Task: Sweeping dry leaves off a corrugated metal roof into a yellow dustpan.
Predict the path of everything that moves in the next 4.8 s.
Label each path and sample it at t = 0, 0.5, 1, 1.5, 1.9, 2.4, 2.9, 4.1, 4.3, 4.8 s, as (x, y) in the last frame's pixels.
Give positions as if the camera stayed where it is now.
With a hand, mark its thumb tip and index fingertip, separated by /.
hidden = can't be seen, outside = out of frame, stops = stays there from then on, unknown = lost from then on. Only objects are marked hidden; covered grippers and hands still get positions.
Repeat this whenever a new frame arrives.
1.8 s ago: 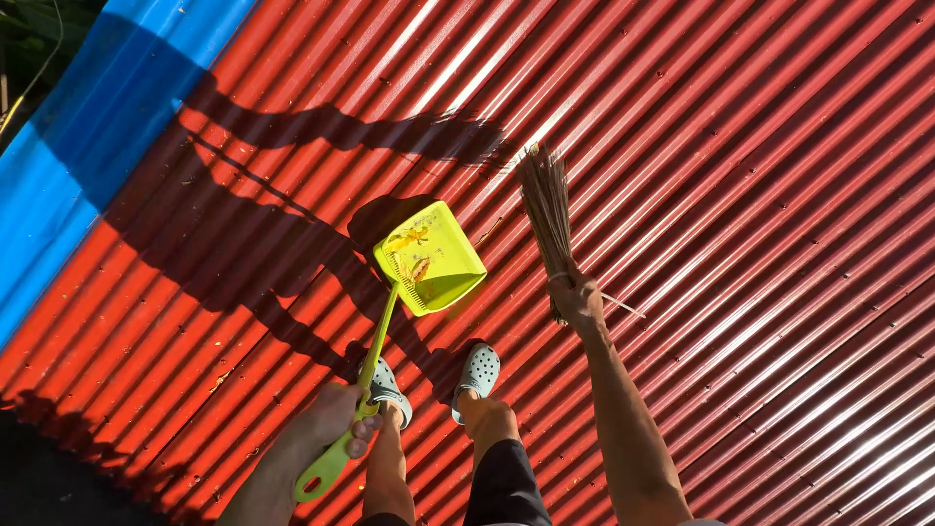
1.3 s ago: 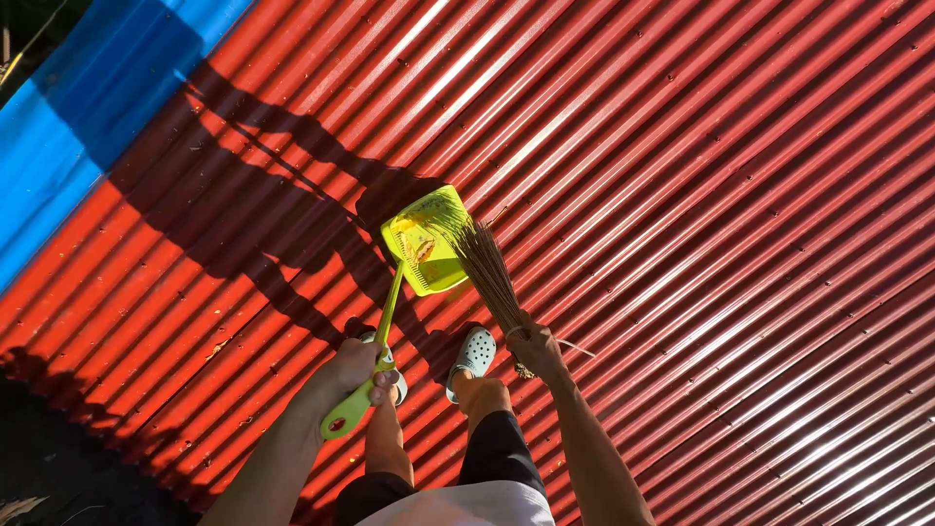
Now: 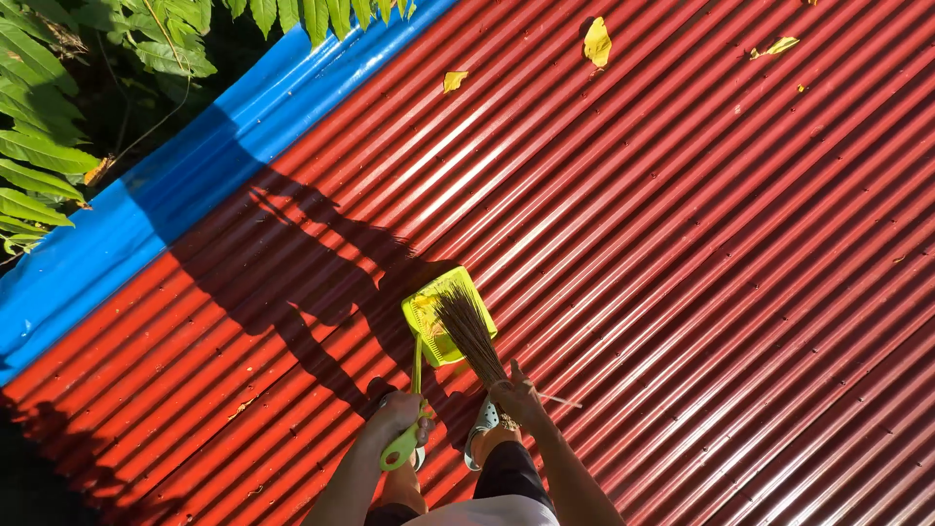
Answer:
yellow long-handled dustpan: (441, 324) (447, 325) (474, 241) (458, 49) outside outside outside outside outside outside
brown stick hand broom: (476, 343) (603, 354) (590, 254) (574, 91) (524, 37) (451, 56) outside outside outside outside
small yellow leaf: (454, 80) (454, 80) (454, 80) (454, 80) (454, 80) (389, 77) hidden hidden hidden hidden
left hand: (420, 397)/(421, 402) (449, 404)/(421, 411) (414, 374)/(403, 374) (425, 155)/(399, 166) (384, 5)/(378, 11) outside outside outside outside outside
right hand: (493, 391)/(517, 360) (584, 395)/(582, 400) (597, 306)/(599, 301) (586, 133)/(587, 120) (528, 63)/(534, 53) (482, 72)/(480, 70) outside outside outside outside

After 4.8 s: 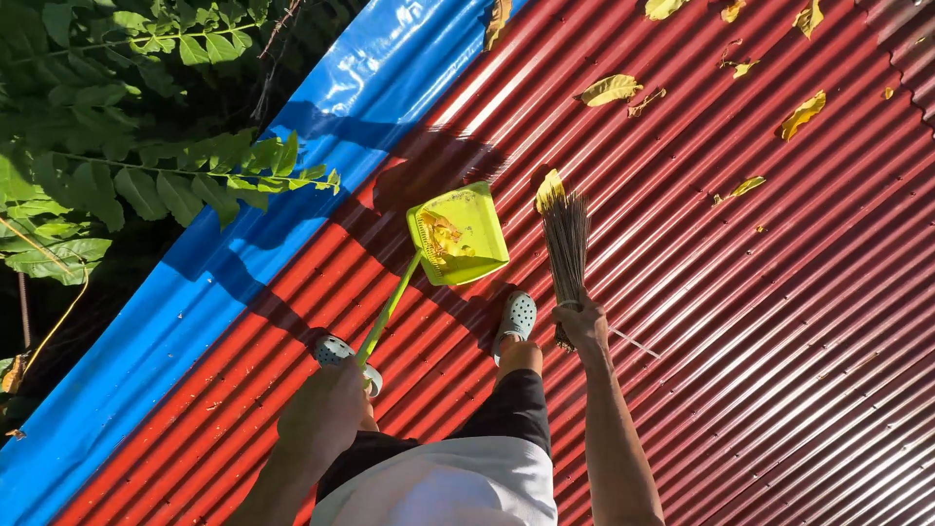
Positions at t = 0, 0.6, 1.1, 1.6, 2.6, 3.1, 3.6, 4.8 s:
yellow long-handled dustpan: (450, 240) (547, 216) (536, 222) (504, 232) (509, 158) (509, 117) (509, 86) (488, 22)
brown stick hand broom: (567, 263) (561, 270) (565, 247) (500, 285) (621, 141) outside (600, 81) (575, 15)
broad yellow leaf: (549, 190) (536, 196) (533, 194) (483, 208) hidden hidden hidden hidden
long yellow-brown leaf: outside outside outside outside outside outside outside (494, 39)
left hand: (359, 389)/(349, 381) (506, 323)/(498, 313) (484, 351)/(476, 346) (445, 355)/(438, 355) (449, 321)/(435, 318) unknown
right hand: (555, 315)/(583, 287) (574, 316)/(572, 289) (557, 274)/(556, 274) (540, 329)/(533, 301) (625, 202)/(633, 166) outside (641, 120)/(626, 90) (606, 83)/(604, 38)

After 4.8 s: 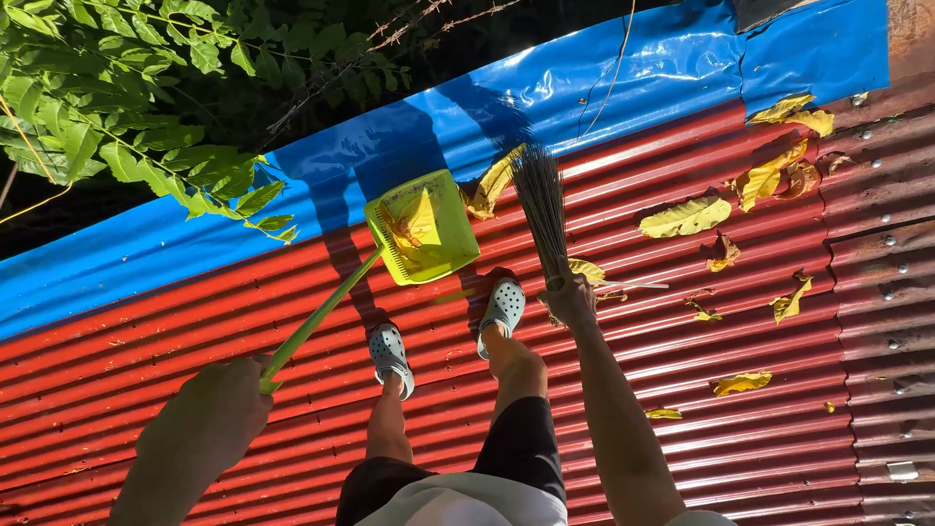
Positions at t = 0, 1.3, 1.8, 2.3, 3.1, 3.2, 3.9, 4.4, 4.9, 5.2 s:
yellow long-handled dustpan: (415, 232) hidden hidden (450, 199) (546, 324) (557, 319) (519, 328) (499, 296) (523, 289) (485, 168)
brown stick hand broom: (546, 222) (608, 47) outside (675, 284) (608, 340) (590, 336) (566, 379) (588, 384) (514, 339) (518, 251)
ribbed pale yellow leaf: (586, 270) (586, 270) (586, 270) (586, 270) (577, 271) (568, 258) hidden hidden hidden hidden
right hand: (539, 295)/(563, 252) (589, 123)/(596, 106) outside (652, 358)/(646, 334) (574, 372)/(596, 359) (551, 380)/(569, 361) (545, 437)/(571, 403) (560, 408)/(563, 401) (479, 355)/(492, 353) (478, 319)/(520, 287)

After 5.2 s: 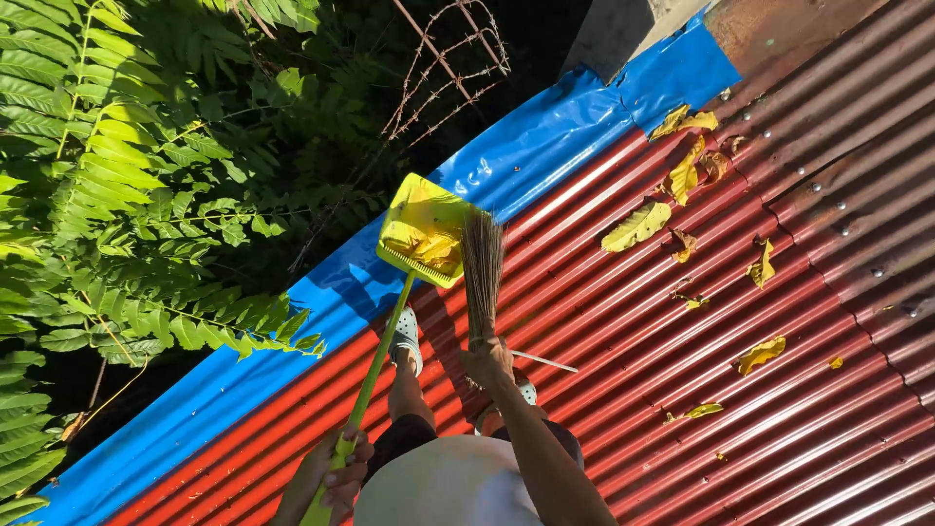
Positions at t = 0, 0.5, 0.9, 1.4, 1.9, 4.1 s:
yellow long-handled dustpan: (424, 238) outside outside outside (269, 44) (635, 222)
brown stick hand broom: (482, 289) (293, 52) (242, 18) (268, 53) (415, 219) (777, 171)
left hand: (357, 397)/(362, 409) (306, 211)/(292, 205) (208, 161)/(183, 157) (217, 212)/(198, 211) (308, 321)/(306, 323) (610, 347)/(618, 354)
right hand: (468, 351)/(495, 317) (331, 131)/(332, 114) (274, 107)/(283, 63) (298, 145)/(307, 121) (433, 297)/(422, 301) (762, 214)/(778, 200)

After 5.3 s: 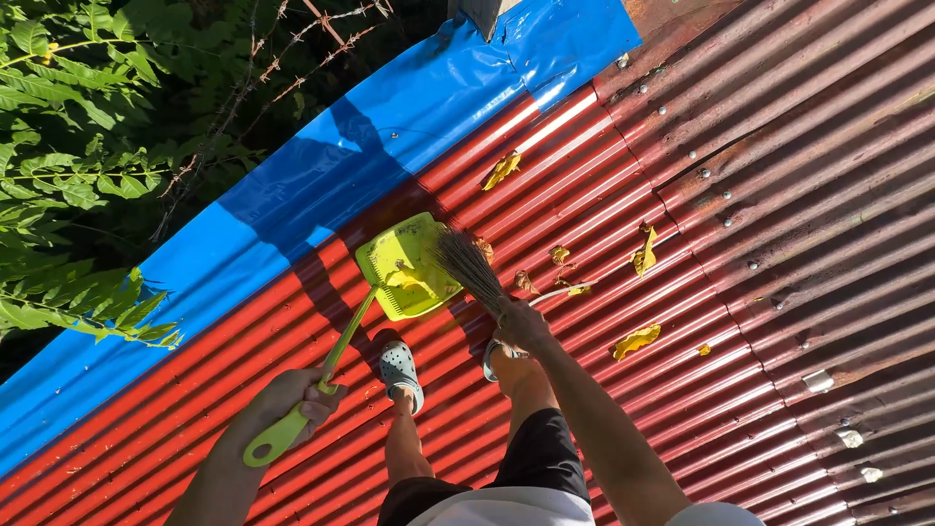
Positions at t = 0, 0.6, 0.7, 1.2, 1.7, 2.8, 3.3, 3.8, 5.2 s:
yellow long-handled dustpan: (403, 272) (398, 270) (395, 274) (405, 317) (419, 322) (356, 365) (336, 378) (323, 388) (484, 411)
brown stick hand broom: (479, 281) (497, 250) (465, 283) (573, 334) (470, 370) (502, 399) (398, 422) (388, 419) (541, 411)
left hand: (324, 369)/(334, 385) (340, 373)/(340, 384) (339, 374)/(337, 385) (341, 414)/(343, 426) (365, 434)/(362, 446) (272, 472)/(280, 491) (279, 492)/(274, 498) (264, 504)/(258, 510) (389, 522)/outside
right hand: (495, 337)/(497, 297) (486, 312)/(514, 276) (467, 337)/(488, 304) (555, 371)/(582, 357) (456, 414)/(477, 387) (493, 441)/(497, 431) (405, 485)/(418, 452) (376, 447)/(380, 453) (550, 480)/(558, 445)

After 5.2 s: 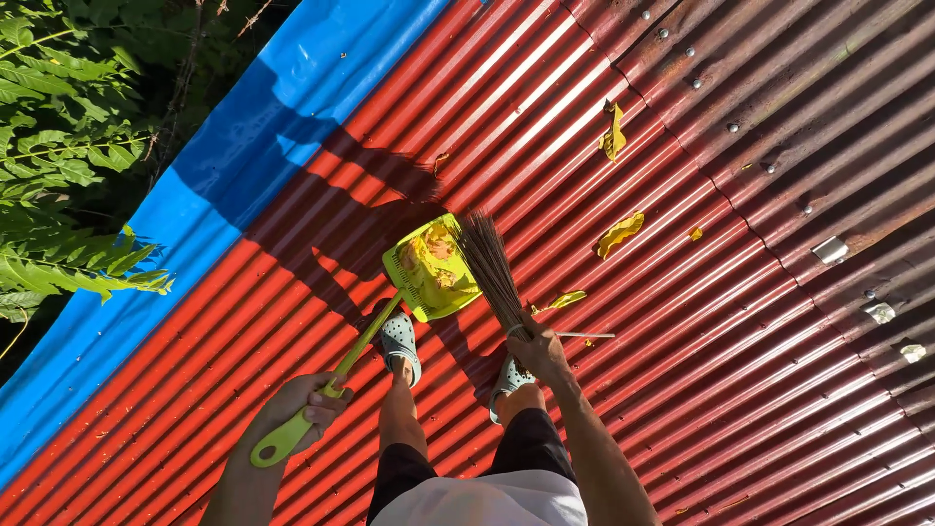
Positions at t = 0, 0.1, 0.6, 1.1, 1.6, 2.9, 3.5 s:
yellow long-handled dustpan: (427, 273) (415, 262) (362, 234) (385, 245) (534, 220) (521, 358) (514, 386)
brown stick hand broom: (495, 281) (494, 245) (433, 255) (465, 294) (658, 153) (669, 301) (601, 391)
long golden leaf: (619, 234) (619, 234) (619, 234) (619, 234) (619, 234) (605, 246) (541, 297)
left hand: (331, 378)/(334, 386) (317, 371)/(320, 377) (286, 324)/(297, 335) (311, 356)/(312, 365) (446, 322)/(454, 326) (442, 479)/(449, 493) (445, 504)/(446, 512)
right hand: (508, 344)/(519, 316) (504, 306)/(516, 275) (448, 302)/(457, 271) (484, 358)/(497, 327) (647, 202)/(653, 187) (666, 354)/(678, 321) (615, 449)/(621, 412)

